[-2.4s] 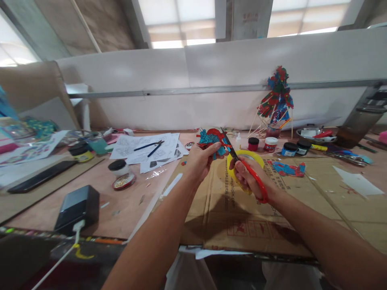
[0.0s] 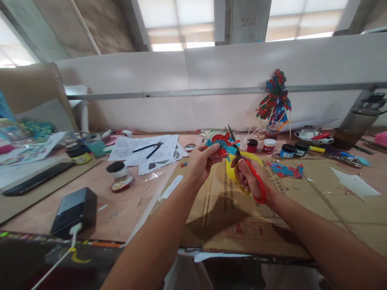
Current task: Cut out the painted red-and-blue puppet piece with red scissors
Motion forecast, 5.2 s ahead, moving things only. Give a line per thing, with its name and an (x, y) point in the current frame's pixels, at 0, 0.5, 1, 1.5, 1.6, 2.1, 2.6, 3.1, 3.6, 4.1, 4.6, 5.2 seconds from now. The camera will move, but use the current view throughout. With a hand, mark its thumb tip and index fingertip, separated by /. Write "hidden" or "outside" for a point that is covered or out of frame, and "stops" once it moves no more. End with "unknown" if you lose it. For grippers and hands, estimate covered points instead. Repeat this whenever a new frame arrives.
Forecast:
red-and-blue painted puppet piece: (221, 145) (216, 145) (214, 146) (214, 146) (214, 146) (212, 145) (211, 144) (211, 145) (220, 147) (225, 150) stops
left hand: (222, 145)/(217, 147) (215, 140)/(211, 144) (225, 145)/(216, 144) (224, 146)/(216, 145) (224, 147)/(216, 146) (223, 146)/(217, 144) (222, 145)/(217, 144) (219, 144)/(214, 144) (220, 148)/(213, 147) (224, 151)/(214, 150) (227, 151)/(218, 151) (228, 153)/(215, 155)
right hand: (233, 162)/(236, 170) (230, 166)/(233, 175) (229, 168)/(231, 175) (234, 164)/(231, 174) (233, 164)/(232, 175) (233, 165)/(234, 176) (232, 165)/(233, 174) (228, 172)/(232, 175) (232, 171)/(233, 172) (230, 168)/(235, 170) stops

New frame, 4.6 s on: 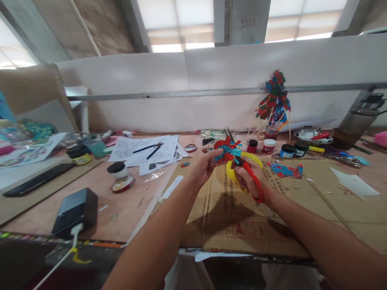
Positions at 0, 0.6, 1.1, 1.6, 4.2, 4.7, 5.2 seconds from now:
red-and-blue painted puppet piece: (227, 151) (228, 151) (228, 152) (228, 151) (194, 141) (197, 140) (204, 145)
scissors with red and yellow handles: (241, 164) (241, 165) (242, 165) (241, 165) (227, 203) stops
left hand: (226, 151)/(218, 151) (227, 153)/(215, 155) (227, 153)/(215, 155) (227, 153)/(215, 155) (197, 140)/(193, 143) (202, 141)/(195, 143) (210, 144)/(203, 146)

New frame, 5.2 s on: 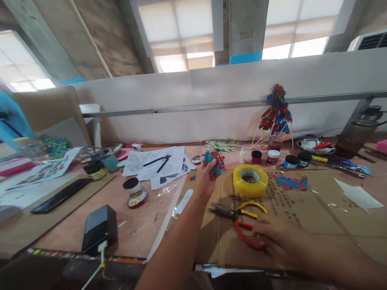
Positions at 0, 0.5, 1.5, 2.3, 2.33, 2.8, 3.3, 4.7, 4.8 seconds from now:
red-and-blue painted puppet piece: (213, 162) (215, 163) (221, 167) (228, 171) (228, 171) (224, 170) (226, 170) (230, 172) (230, 172)
scissors with red and yellow handles: (238, 219) (238, 218) (253, 176) (266, 177) (265, 177) (261, 181) (258, 181) (255, 184) (255, 184)
left hand: (219, 162)/(212, 163) (220, 162)/(214, 161) (227, 166)/(220, 166) (232, 169)/(229, 169) (231, 169)/(228, 169) (227, 166)/(223, 167) (231, 167)/(225, 167) (238, 169)/(231, 168) (238, 169)/(231, 168)

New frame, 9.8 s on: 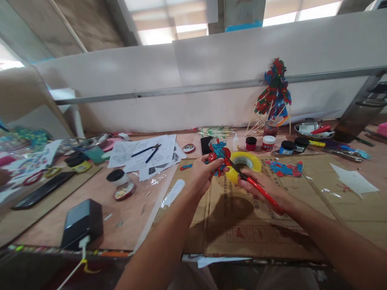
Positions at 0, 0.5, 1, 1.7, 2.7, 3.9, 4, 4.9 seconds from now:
red-and-blue painted puppet piece: (220, 156) (219, 156) (219, 157) (220, 157) (221, 158) (223, 161) (223, 161) (228, 163)
left hand: (227, 160)/(222, 157) (226, 160)/(222, 155) (228, 161)/(222, 158) (228, 161)/(222, 157) (227, 162)/(222, 159) (225, 162)/(217, 161) (226, 162)/(216, 161) (233, 167)/(226, 165)

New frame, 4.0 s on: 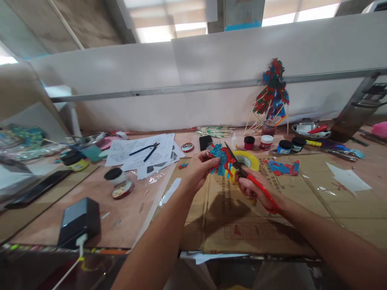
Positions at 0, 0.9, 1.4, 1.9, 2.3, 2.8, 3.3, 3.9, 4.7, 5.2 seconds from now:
red-and-blue painted puppet piece: (221, 160) (226, 161) (228, 163) (227, 162) (225, 165) (226, 168) (225, 167) (224, 170) stops
left hand: (224, 161)/(215, 160) (231, 166)/(224, 164) (232, 167)/(227, 164) (231, 167)/(225, 163) (228, 160)/(221, 159) (230, 163)/(224, 161) (229, 162)/(222, 160) (230, 162)/(221, 161) (230, 163)/(224, 161) (230, 162)/(224, 160)

